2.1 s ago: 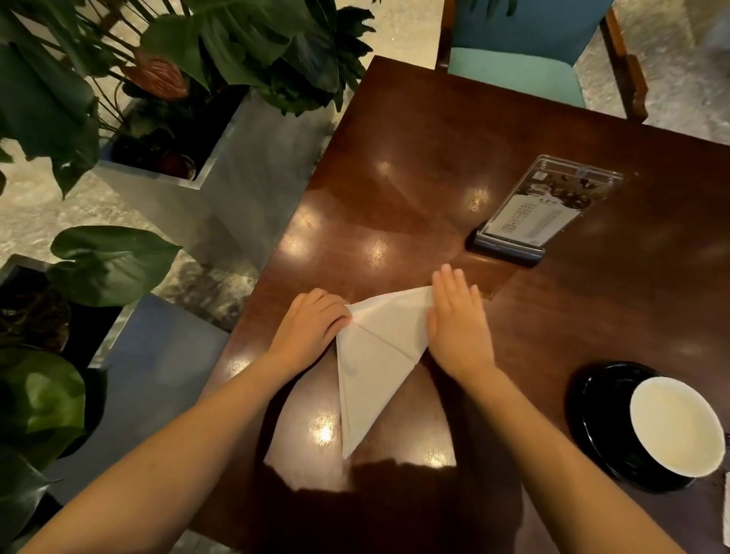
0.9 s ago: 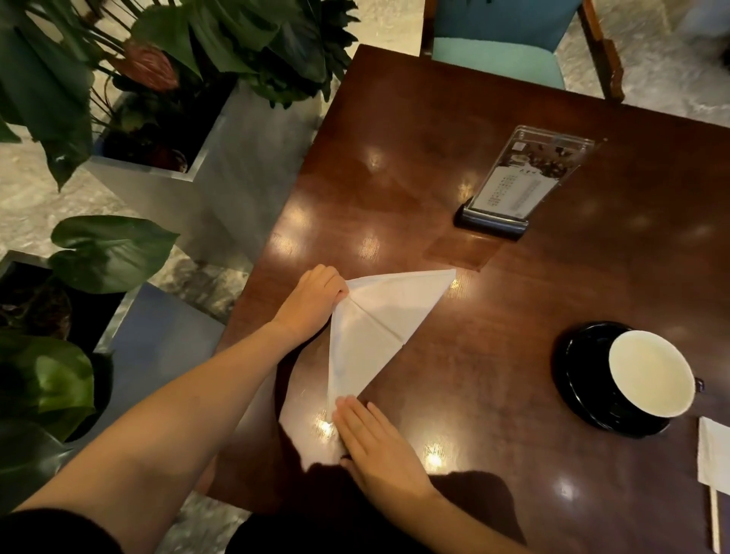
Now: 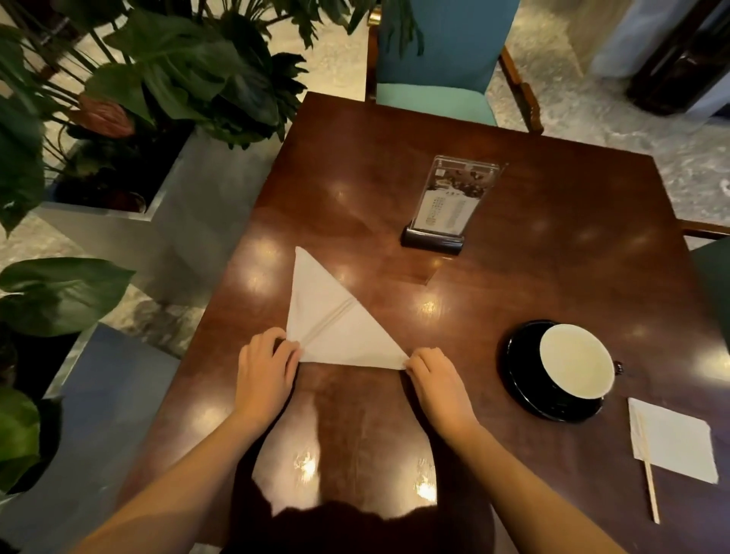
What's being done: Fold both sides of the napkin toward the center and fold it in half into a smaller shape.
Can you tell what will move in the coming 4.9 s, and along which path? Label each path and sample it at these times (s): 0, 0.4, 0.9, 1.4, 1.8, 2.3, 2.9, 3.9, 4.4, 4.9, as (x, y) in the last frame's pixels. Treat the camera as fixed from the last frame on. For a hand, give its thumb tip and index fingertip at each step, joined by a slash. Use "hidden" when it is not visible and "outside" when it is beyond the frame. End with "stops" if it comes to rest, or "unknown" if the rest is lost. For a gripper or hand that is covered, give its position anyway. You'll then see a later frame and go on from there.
white paper napkin: (331, 323) (337, 327) (341, 330) (334, 308) (327, 296) (319, 300) (333, 321) (334, 310) (329, 322) (337, 319)
left hand: (294, 351)/(290, 353) (296, 352)/(295, 358) (291, 359)/(296, 357) (298, 358)/(298, 353) (294, 340)/(295, 347) (299, 341)/(296, 352) (292, 337)/(288, 356) (313, 326)/(304, 302) (308, 329)/(296, 308) (309, 331)/(296, 308)
right hand: (409, 373)/(409, 370) (414, 399)/(409, 388) (399, 384)/(391, 377) (368, 288)/(362, 284) (325, 229)/(321, 227) (298, 247)/(294, 250) (341, 253)/(347, 267) (314, 295)/(319, 273) (335, 269)/(354, 244) (351, 237)/(369, 218)

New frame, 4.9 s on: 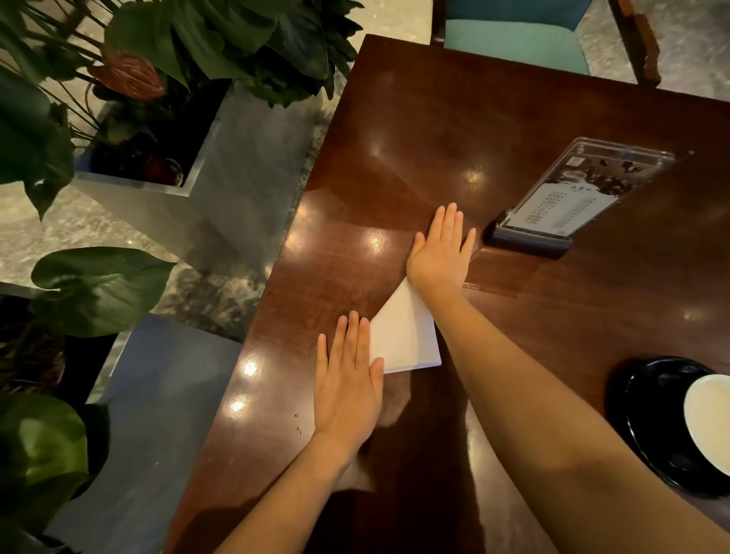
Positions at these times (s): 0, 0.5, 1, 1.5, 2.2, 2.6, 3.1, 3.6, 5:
white paper napkin: (404, 335) (395, 325) (387, 338) (408, 331) (409, 324) (409, 340) (418, 372) (406, 373) (412, 387)
left hand: (374, 354)/(357, 320) (373, 353)/(359, 321) (351, 373)/(346, 339) (390, 361)/(380, 322) (401, 364)/(385, 318) (399, 355)/(399, 333) (380, 376)/(386, 365) (379, 411)/(372, 368) (374, 389)/(371, 374)
right hand: (422, 232)/(444, 207) (376, 322)/(384, 289) (390, 316)/(391, 277) (407, 318)/(403, 278) (436, 368)/(420, 343) (437, 318)/(424, 311) (443, 308)/(437, 304) (404, 391)/(402, 369) (422, 353)/(423, 326)

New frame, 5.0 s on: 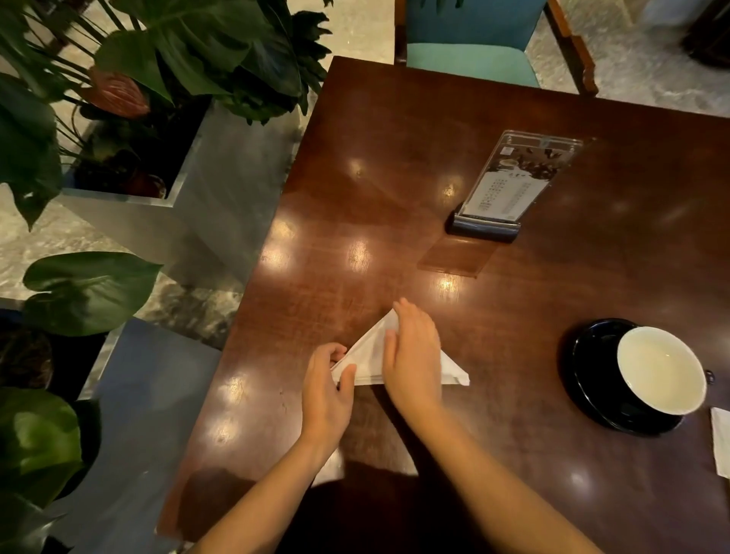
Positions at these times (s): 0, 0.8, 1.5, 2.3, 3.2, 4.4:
white paper napkin: (386, 358) (395, 356) (400, 354) (396, 362) (511, 352) (524, 354)
left hand: (352, 363)/(348, 349) (348, 360)/(353, 351) (375, 355)/(371, 319) (392, 354)/(386, 352) (509, 396)/(493, 386) (522, 415)/(521, 415)
right hand: (392, 325)/(393, 304) (434, 357)/(446, 330) (433, 355)/(444, 328) (430, 362)/(437, 321) (532, 306)/(515, 302) (526, 290)/(527, 295)

